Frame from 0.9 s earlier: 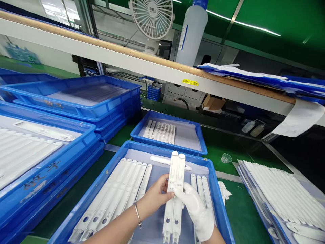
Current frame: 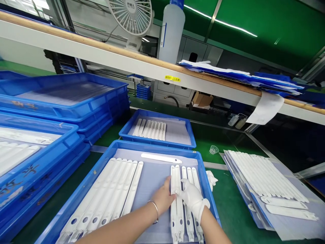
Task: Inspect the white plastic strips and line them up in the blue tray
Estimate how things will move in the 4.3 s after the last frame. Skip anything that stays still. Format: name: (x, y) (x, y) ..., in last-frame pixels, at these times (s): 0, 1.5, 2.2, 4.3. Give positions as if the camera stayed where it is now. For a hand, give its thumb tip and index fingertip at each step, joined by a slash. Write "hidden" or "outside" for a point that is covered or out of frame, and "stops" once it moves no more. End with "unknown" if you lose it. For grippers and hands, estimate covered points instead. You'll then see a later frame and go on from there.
pair of white plastic strips: (129, 194) (136, 195) (175, 185) (172, 181)
left hand: (173, 196)/(170, 177) (140, 187)/(136, 195) (168, 181)/(178, 196) (168, 213)/(172, 198)
right hand: (178, 191)/(179, 181) (159, 177)/(154, 183) (179, 165)/(175, 168) unknown

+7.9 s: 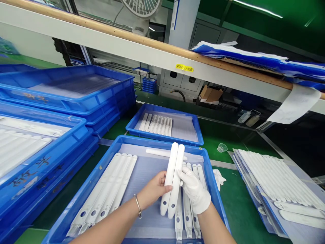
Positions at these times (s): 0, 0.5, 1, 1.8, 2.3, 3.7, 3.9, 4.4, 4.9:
pair of white plastic strips: (173, 180) (172, 181) (172, 183) (175, 186) (174, 186) (176, 197) (177, 194) (173, 188) (172, 182)
left hand: (175, 188)/(173, 178) (173, 191)/(173, 180) (173, 192)/(177, 178) (173, 196)/(175, 171) (173, 200)/(176, 172) (181, 212)/(184, 181) (180, 213)/(184, 182) (175, 195)/(173, 169) (172, 189)/(169, 167)
right hand: (178, 171)/(174, 173) (171, 175)/(174, 162) (174, 175)/(171, 165) (178, 173)/(175, 170) (177, 173)/(174, 167) unknown

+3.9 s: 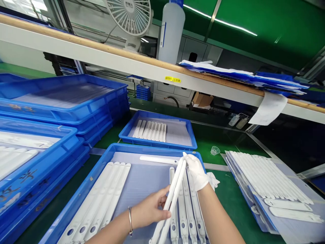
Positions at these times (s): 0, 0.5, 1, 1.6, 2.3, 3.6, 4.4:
pair of white plastic strips: (171, 200) (161, 193) (162, 186) (170, 190) (180, 195) (167, 206) (164, 209)
left hand: (173, 219)/(178, 187) (170, 201)/(168, 175) (166, 196)/(163, 173) (166, 198)/(166, 178) (173, 208)/(174, 183) (164, 189)/(162, 182) (159, 204)/(157, 183)
right hand: (184, 155)/(184, 162) (167, 179)/(163, 175) (168, 179)/(166, 169) (181, 165)/(183, 153) unknown

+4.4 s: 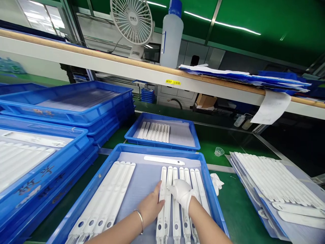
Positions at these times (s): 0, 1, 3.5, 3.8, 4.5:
pair of white plastic strips: (165, 203) (161, 197) stops
pair of white plastic strips: (117, 196) (113, 200) (171, 192) (169, 189) (164, 186)
left hand: (162, 202)/(160, 182) (116, 195)/(115, 198) (172, 214)/(175, 205) (170, 208)/(172, 197) (168, 195)/(169, 188)
right hand: (170, 186)/(173, 185) (168, 184)/(174, 190) (204, 146)/(199, 147) unknown

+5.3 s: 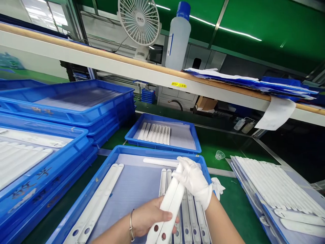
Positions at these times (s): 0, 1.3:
pair of white plastic strips: (170, 204) (167, 210)
right hand: (175, 173)/(178, 158) (177, 183)/(175, 168)

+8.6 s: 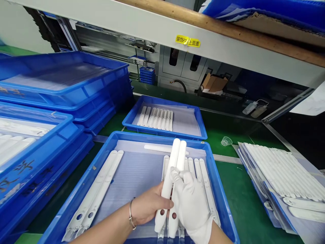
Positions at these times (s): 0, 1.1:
left hand: (176, 207)/(176, 192) (175, 216)/(180, 196)

